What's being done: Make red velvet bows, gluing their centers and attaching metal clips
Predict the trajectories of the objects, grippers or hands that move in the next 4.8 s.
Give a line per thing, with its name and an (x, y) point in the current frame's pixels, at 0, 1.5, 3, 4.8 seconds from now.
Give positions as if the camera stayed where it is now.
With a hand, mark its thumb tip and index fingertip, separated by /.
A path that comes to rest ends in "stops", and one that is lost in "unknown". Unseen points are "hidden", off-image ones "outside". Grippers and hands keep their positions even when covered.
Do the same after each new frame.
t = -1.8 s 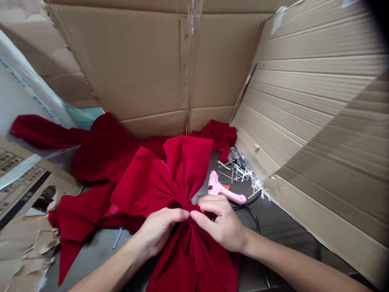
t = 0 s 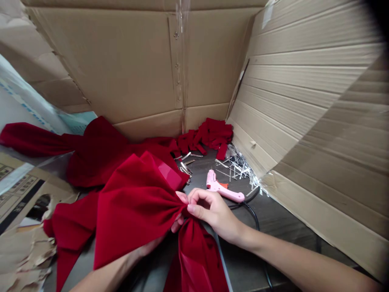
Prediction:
large red velvet bow: (182, 208) (181, 207) (176, 196) (171, 202)
pink hot glue gun: (219, 186) (219, 186) (213, 185) (217, 196)
left hand: (175, 204)/(182, 207) (186, 209)/(178, 220) (177, 200)/(179, 195) (166, 198)/(172, 206)
right hand: (186, 207)/(194, 210) (187, 214)/(191, 207) (207, 184)/(204, 183) (219, 215)/(209, 212)

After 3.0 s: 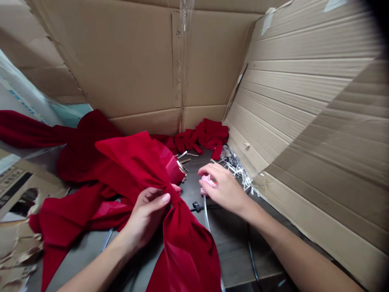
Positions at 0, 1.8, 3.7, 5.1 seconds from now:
large red velvet bow: (171, 193) (166, 199) hidden (161, 190)
pink hot glue gun: (208, 183) (213, 193) (215, 203) (215, 201)
left hand: (173, 196)/(174, 192) (162, 195)/(167, 203) unknown
right hand: (203, 182)/(200, 181) (214, 212)/(204, 209) (219, 225)/(218, 230) (215, 208)/(214, 211)

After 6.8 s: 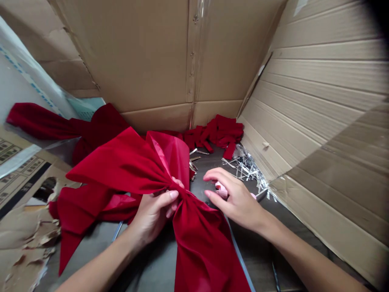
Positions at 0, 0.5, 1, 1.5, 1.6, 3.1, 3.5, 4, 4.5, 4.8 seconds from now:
large red velvet bow: (178, 190) (182, 194) (183, 198) (186, 196) (186, 196) (186, 202) stops
left hand: (180, 190)/(181, 191) (183, 196)/(179, 202) (184, 200)/(179, 214) (187, 197)/(180, 212) (186, 197)/(181, 213) (186, 201)/(183, 218) (186, 200)/(184, 217) (185, 201)/(188, 209) (186, 201)/(190, 199) (187, 201)/(188, 200)
right hand: (209, 190)/(205, 183) (184, 201)/(185, 195) (186, 203)/(187, 195) (188, 202)/(189, 195) (187, 201)/(189, 194) (190, 206)/(193, 198) (189, 204)/(192, 197) (192, 205)/(193, 196) (192, 207)/(196, 199) (192, 208)/(198, 202)

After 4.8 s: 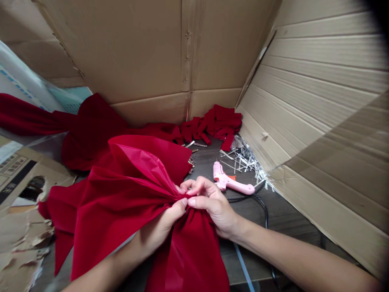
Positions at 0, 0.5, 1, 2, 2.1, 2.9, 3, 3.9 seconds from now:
large red velvet bow: (184, 197) (185, 197) (184, 198) (185, 205) (185, 205) (185, 200) (185, 200) (181, 201)
left hand: (184, 197)/(185, 195) (186, 199)/(190, 195) (188, 198)/(190, 201) (190, 205)/(186, 205) (190, 203)/(186, 203) unknown

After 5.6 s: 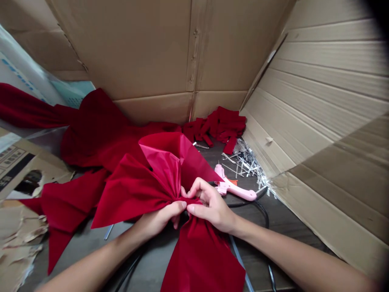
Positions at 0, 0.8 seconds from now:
left hand: (183, 200)/(184, 212) (187, 210)/(178, 224)
right hand: (186, 208)/(194, 198) (190, 212)/(197, 206)

